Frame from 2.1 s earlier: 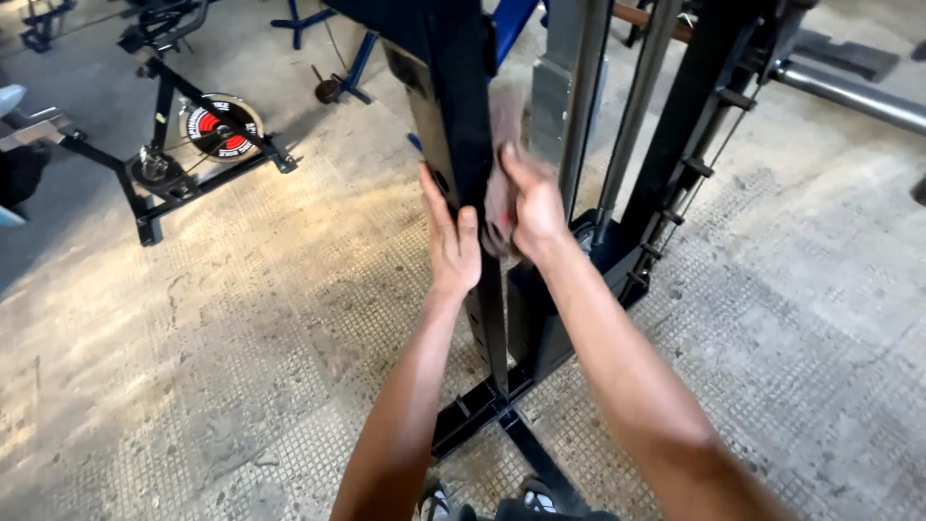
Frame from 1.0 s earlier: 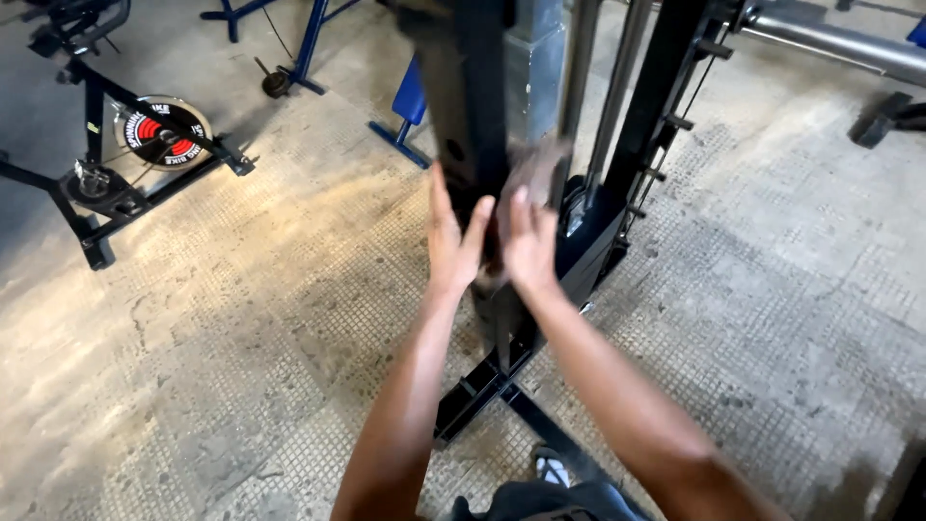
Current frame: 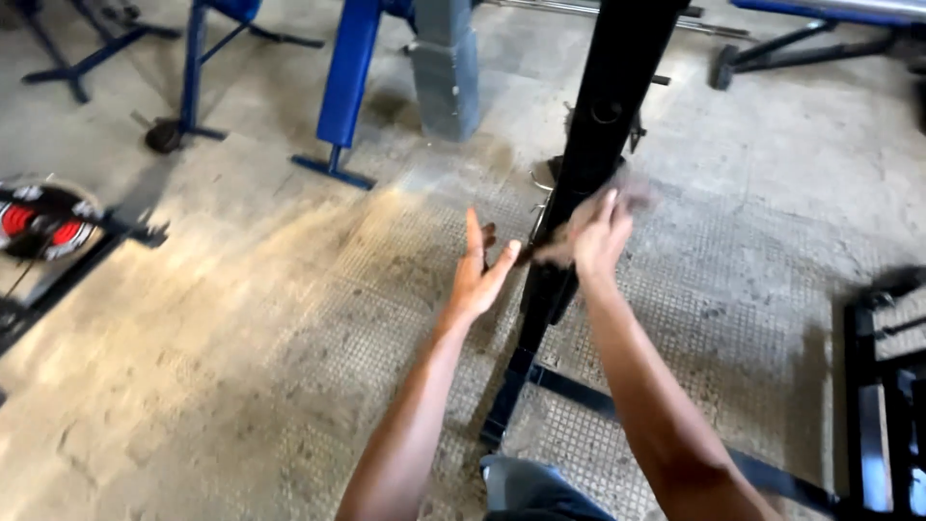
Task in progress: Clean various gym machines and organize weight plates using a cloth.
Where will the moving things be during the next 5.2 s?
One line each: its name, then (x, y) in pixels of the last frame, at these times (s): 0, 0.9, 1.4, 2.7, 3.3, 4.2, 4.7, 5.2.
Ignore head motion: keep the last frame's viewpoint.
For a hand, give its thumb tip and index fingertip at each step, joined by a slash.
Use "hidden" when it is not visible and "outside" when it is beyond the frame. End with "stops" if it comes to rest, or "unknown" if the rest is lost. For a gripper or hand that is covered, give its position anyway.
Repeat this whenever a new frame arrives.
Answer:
grey-brown cleaning cloth: (596, 220) (749, 350) (761, 419) outside (612, 489) (552, 442) (527, 325) (555, 248)
metal D-shaped cable handle: hidden hidden hidden (504, 249) (504, 249) (504, 249) (516, 251) (525, 254)
left hand: (515, 245)/(464, 209) (566, 283)/(570, 224) (562, 301)/(586, 249) (589, 379)/(642, 400) (612, 383)/(639, 407) (604, 346)/(635, 338) (566, 306)/(609, 311) (595, 239)/(607, 242)
right hand: (610, 193)/(600, 202) (715, 337)/(690, 330) (723, 403)/(731, 387) (628, 511)/(605, 482) (610, 476)/(588, 447) (580, 472)/(564, 454) (544, 351)/(533, 343) (567, 272)/(571, 262)

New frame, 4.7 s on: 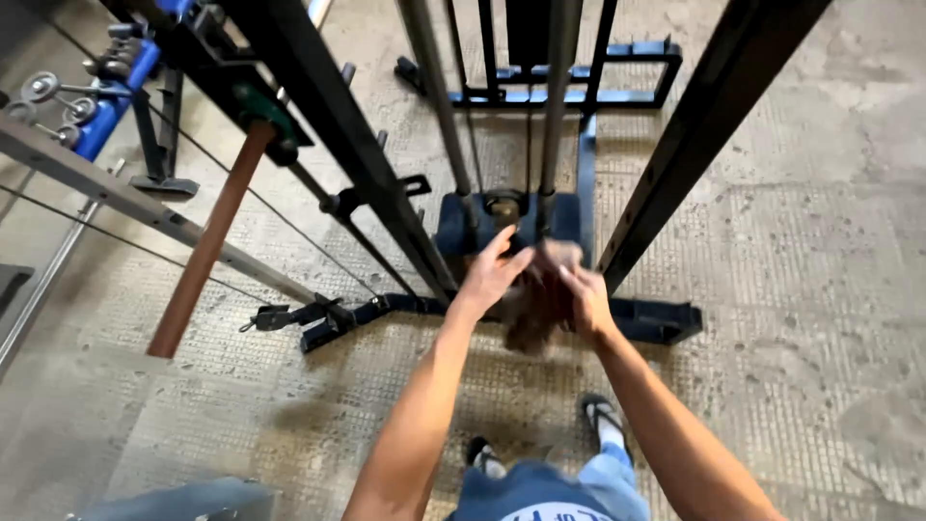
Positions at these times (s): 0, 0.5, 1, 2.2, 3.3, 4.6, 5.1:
grey-brown cleaning cloth: (541, 294) (472, 278) (439, 326) hidden hidden (837, 365) outside
metal D-shaped cable handle: (513, 287) (497, 292) (484, 296) (488, 324) (566, 382) outside outside
left hand: (527, 254)/(511, 229) (458, 243)/(458, 234) (465, 273)/(462, 266) (481, 314)/(482, 300) (551, 354)/(558, 342) (912, 348)/outside outside
right hand: (564, 269)/(556, 284) (501, 255)/(486, 257) (538, 300)/(540, 294) (511, 321)/(517, 324) (587, 359)/(590, 364) outside outside

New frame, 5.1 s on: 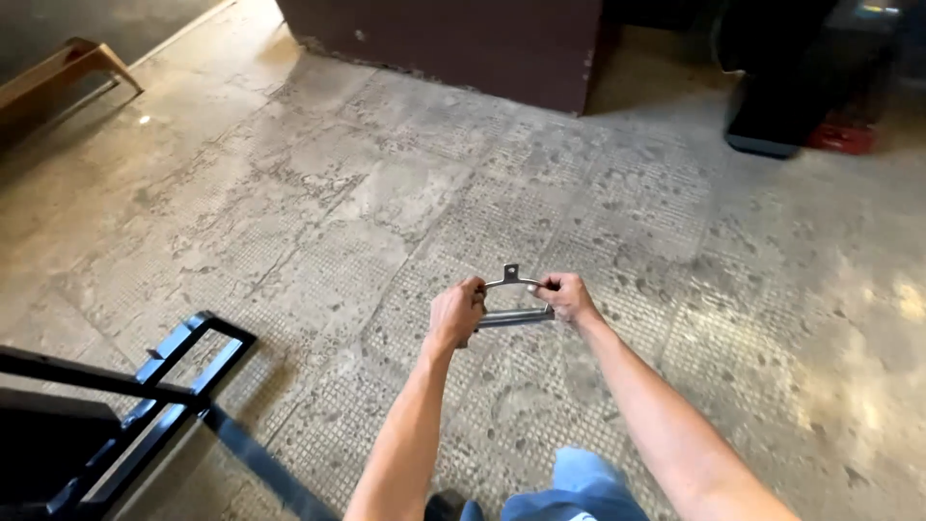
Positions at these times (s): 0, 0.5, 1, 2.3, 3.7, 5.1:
grey-brown cleaning cloth: (469, 326) (406, 241) (332, 189) (127, 156) outside hidden
metal D-shaped cable handle: (512, 300) (438, 208) (359, 167) (125, 129) outside outside
left hand: (480, 298)/(482, 289) (411, 201)/(409, 198) (330, 150)/(331, 152) (100, 132)/(96, 133) outside outside
right hand: (532, 290)/(536, 294) (451, 194)/(456, 197) (373, 148)/(376, 150) (125, 112)/(132, 117) outside outside

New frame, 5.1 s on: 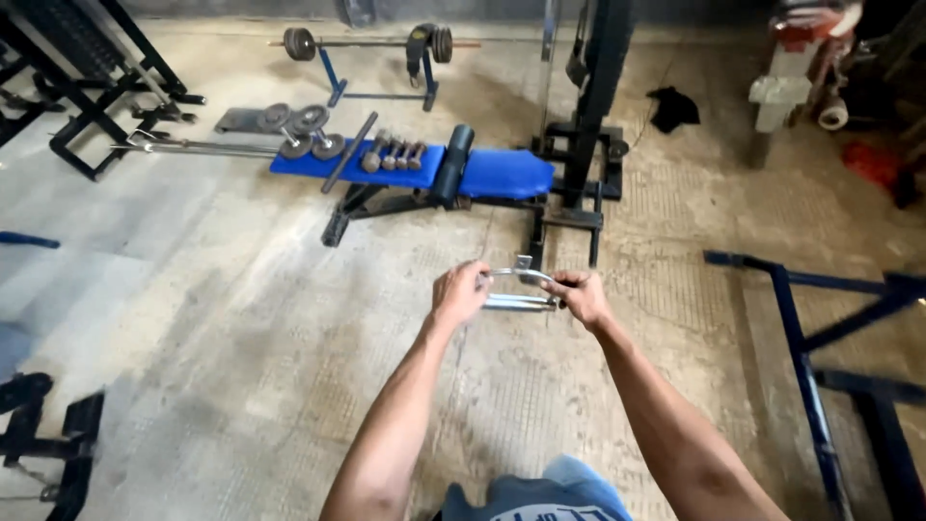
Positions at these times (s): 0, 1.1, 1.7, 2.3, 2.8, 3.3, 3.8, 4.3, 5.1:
grey-brown cleaning cloth: hidden hidden (463, 178) (463, 176) (428, 150) (364, 195) (273, 392) outside outside
metal D-shaped cable handle: (521, 287) (467, 128) (474, 155) (470, 157) (478, 149) (480, 156) hidden hidden hidden
left hand: (489, 280)/(488, 271) (448, 130)/(448, 127) (461, 156)/(461, 160) (458, 163)/(455, 168) (428, 143)/(419, 146) (361, 184)/(351, 191) (262, 374)/(250, 397) outside outside
right hand: (542, 282)/(544, 284) (484, 131)/(489, 134) (482, 150)/(486, 151) (478, 148)/(480, 149) (484, 156)/(487, 153) (422, 174)/(418, 169) (316, 310)/(297, 305) (307, 465)/(275, 472) outside

